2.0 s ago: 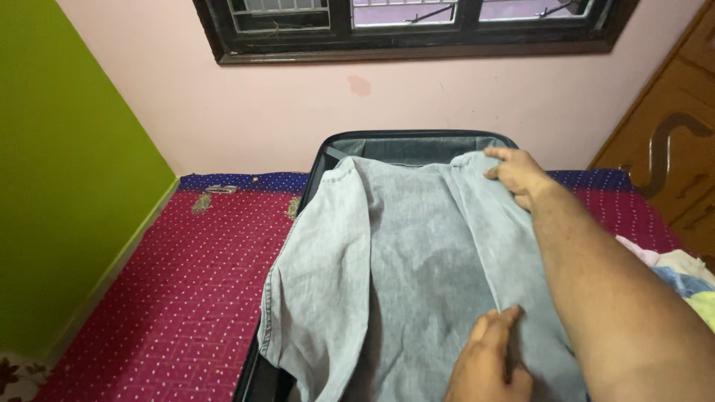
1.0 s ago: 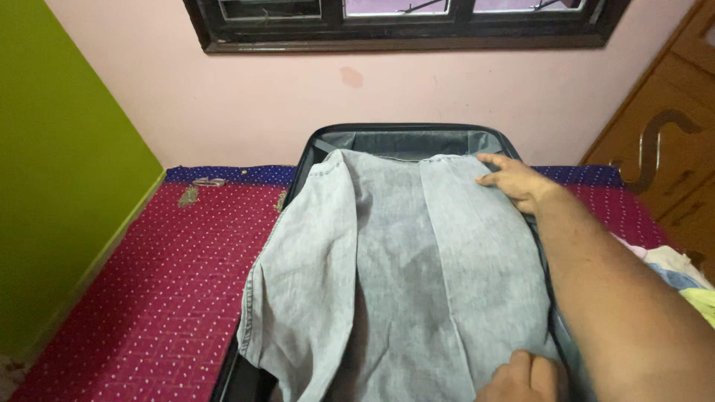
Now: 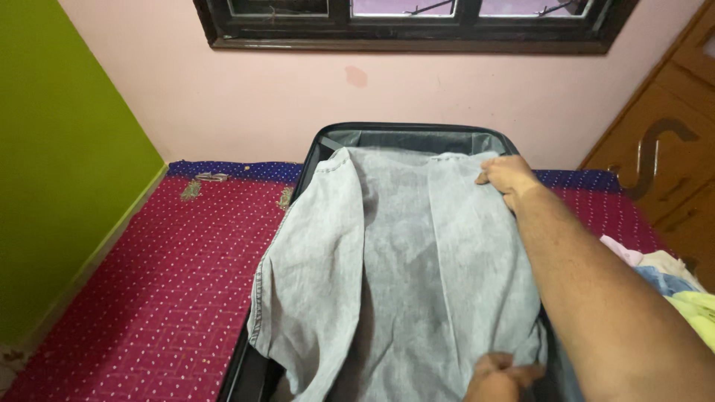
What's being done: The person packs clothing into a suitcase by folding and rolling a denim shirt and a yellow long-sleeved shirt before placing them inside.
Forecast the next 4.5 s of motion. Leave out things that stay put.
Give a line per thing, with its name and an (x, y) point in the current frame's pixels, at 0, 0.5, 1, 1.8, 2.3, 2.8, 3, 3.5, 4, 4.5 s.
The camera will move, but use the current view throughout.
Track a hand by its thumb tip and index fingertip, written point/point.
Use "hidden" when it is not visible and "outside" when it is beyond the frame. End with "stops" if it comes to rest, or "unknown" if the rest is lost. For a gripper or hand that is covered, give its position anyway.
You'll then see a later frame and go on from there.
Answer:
light blue denim shirt: (400, 285) (385, 282) (380, 286) (370, 292) (372, 293) (374, 296) (370, 295) (367, 287) (384, 277) (360, 277)
left hand: (530, 384)/(538, 372) (431, 353)/(432, 348) (408, 387)/(419, 367) outside outside (337, 344)/(337, 330) (291, 335)/(267, 285) (268, 332)/(268, 307) (336, 314)/(339, 288) (361, 336)/(366, 308)
right hand: (479, 182)/(479, 166) (426, 162)/(428, 148) (412, 169)/(407, 152) (410, 174)/(407, 162) (431, 187)/(431, 173) (391, 176)/(395, 165) (348, 173)/(358, 165) (314, 194)/(314, 172) (306, 176)/(327, 164) (320, 188)/(314, 177)

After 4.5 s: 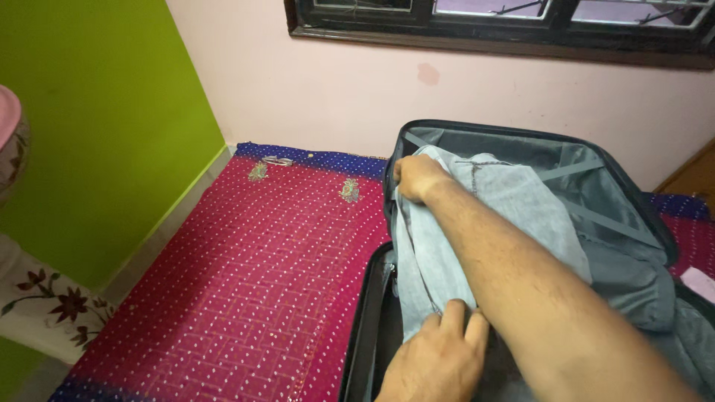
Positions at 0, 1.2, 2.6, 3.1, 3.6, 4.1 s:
light blue denim shirt: (452, 285) (440, 279) (486, 299) (493, 311) (499, 332) (511, 358)
left hand: (469, 347)/(473, 319) (458, 349)/(456, 340) (555, 379)/(544, 346) outside outside/(474, 394) outside
right hand: (407, 189)/(399, 177) (409, 170)/(413, 162) (495, 193)/(493, 171) (516, 198)/(513, 180) (585, 266)/(564, 244) outside

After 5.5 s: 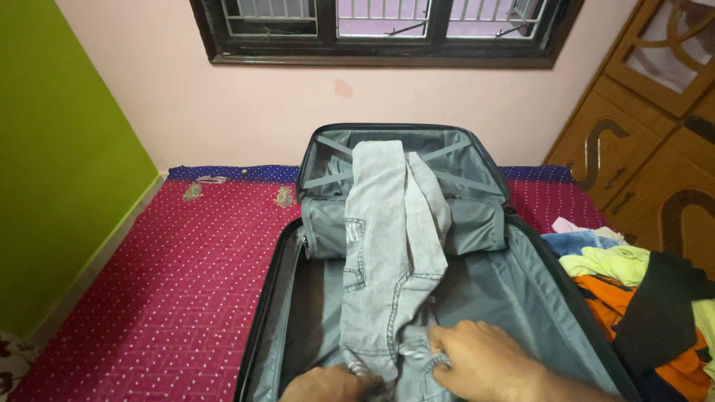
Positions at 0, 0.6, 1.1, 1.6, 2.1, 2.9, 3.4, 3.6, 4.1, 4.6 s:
light blue denim shirt: (389, 279) (387, 281) (392, 278) (392, 273) (392, 272) (393, 259) (391, 249) (390, 245) (391, 240) (388, 229)
left hand: (357, 397)/(376, 382) (346, 379)/(366, 364) (367, 394)/(367, 379) (368, 356)/(350, 357) (367, 344)/(353, 348) (392, 375)/(371, 316) (379, 325)/(372, 302) (381, 307)/(377, 297) (384, 299)/(364, 269) (364, 289)/(376, 269)
right hand: (440, 370)/(438, 348) (454, 388)/(409, 374) (457, 396)/(420, 379) (434, 347)/(422, 340) (434, 363)/(438, 318) (431, 366)/(406, 336) (421, 322)/(411, 286) (417, 322)/(409, 284) (418, 313)/(400, 279) (414, 296)/(403, 261)

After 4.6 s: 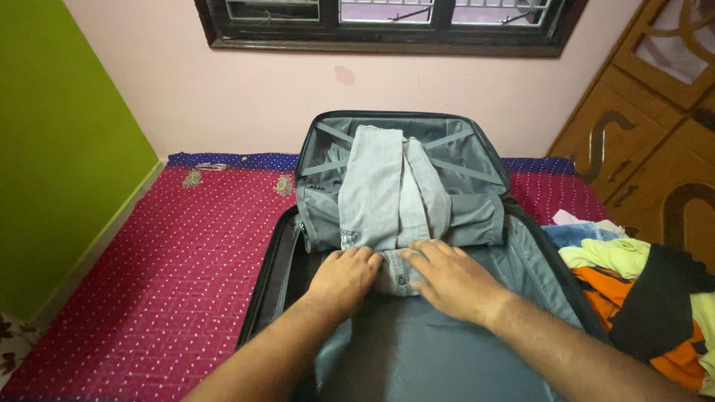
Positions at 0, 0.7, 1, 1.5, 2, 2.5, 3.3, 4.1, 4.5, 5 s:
light blue denim shirt: (389, 221) (393, 206) (397, 199) (392, 181) (396, 188) (405, 223) (421, 268) (413, 292) (408, 291) (412, 308)
left hand: (364, 281)/(375, 261) (380, 288)/(389, 225) (376, 243)/(375, 198) (360, 215)/(404, 230) (389, 171)/(419, 164) (375, 162)/(407, 147) (371, 148)/(413, 149) (377, 182)/(377, 165) (414, 391)/(417, 351) (398, 386)/(389, 334)
right hand: (413, 289)/(403, 253) (422, 263)/(403, 228) (428, 238)/(406, 196) (441, 207)/(419, 161) (461, 224)/(429, 170) (466, 300)/(427, 235) (464, 381)/(437, 347) (454, 396)/(426, 356) outside/(428, 354) (446, 387)/(434, 337)

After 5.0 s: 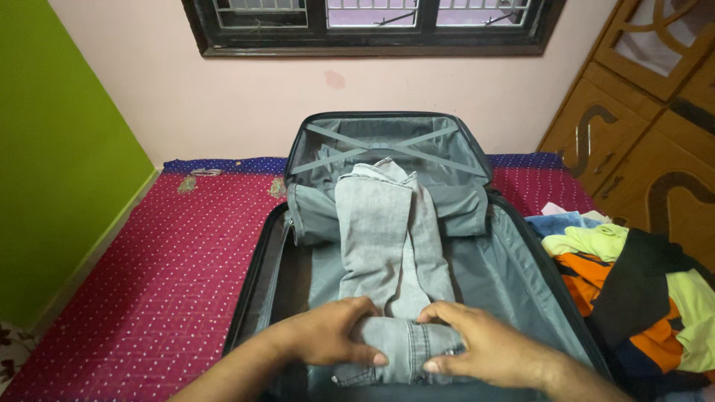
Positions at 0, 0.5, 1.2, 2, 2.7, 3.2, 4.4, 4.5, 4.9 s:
light blue denim shirt: (397, 293) (396, 293) (396, 292) (395, 294) (397, 296) (396, 297) (393, 307) (396, 316) (388, 321)
left hand: (383, 365)/(377, 319) (382, 330)/(370, 316) (403, 347)/(392, 299) (380, 354)/(378, 319) (403, 385)/(393, 307) (379, 360)/(384, 315) (376, 369)/(384, 302) (383, 372)/(392, 306) (377, 333)/(370, 308)
right hand: (430, 365)/(419, 320) (427, 334)/(427, 305) (430, 390)/(409, 323) (424, 376)/(407, 308) (432, 365)/(418, 315) (427, 375)/(411, 303) (431, 355)/(409, 300) (432, 361)/(411, 305) (435, 389)/(402, 306)

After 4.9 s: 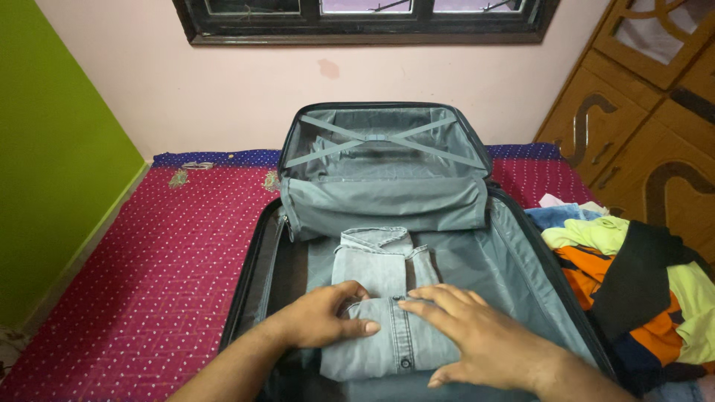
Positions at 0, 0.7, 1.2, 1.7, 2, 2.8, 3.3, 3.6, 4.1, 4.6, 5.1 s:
light blue denim shirt: (385, 318) (393, 324) (386, 323) (399, 318) (396, 324) (391, 327) (405, 332) (401, 337) (394, 333) (406, 330) (415, 332)
left hand: (374, 331)/(367, 305) (367, 360)/(381, 306) (359, 322)/(360, 305) (374, 371)/(378, 291) (373, 355)/(375, 299) (371, 312)/(355, 289) (371, 360)/(372, 300) (371, 346)/(368, 305) (373, 332)/(368, 284) (367, 362)/(394, 291) (365, 346)/(401, 291)
right hand: (434, 387)/(400, 303) (434, 366)/(405, 306) (436, 382)/(404, 298) (435, 361)/(408, 294) (432, 365)/(411, 297) (431, 365)/(410, 291) (430, 356)/(421, 287) (429, 352)/(423, 298) (430, 377)/(407, 302) (434, 376)/(409, 291) (460, 362)/(413, 289)

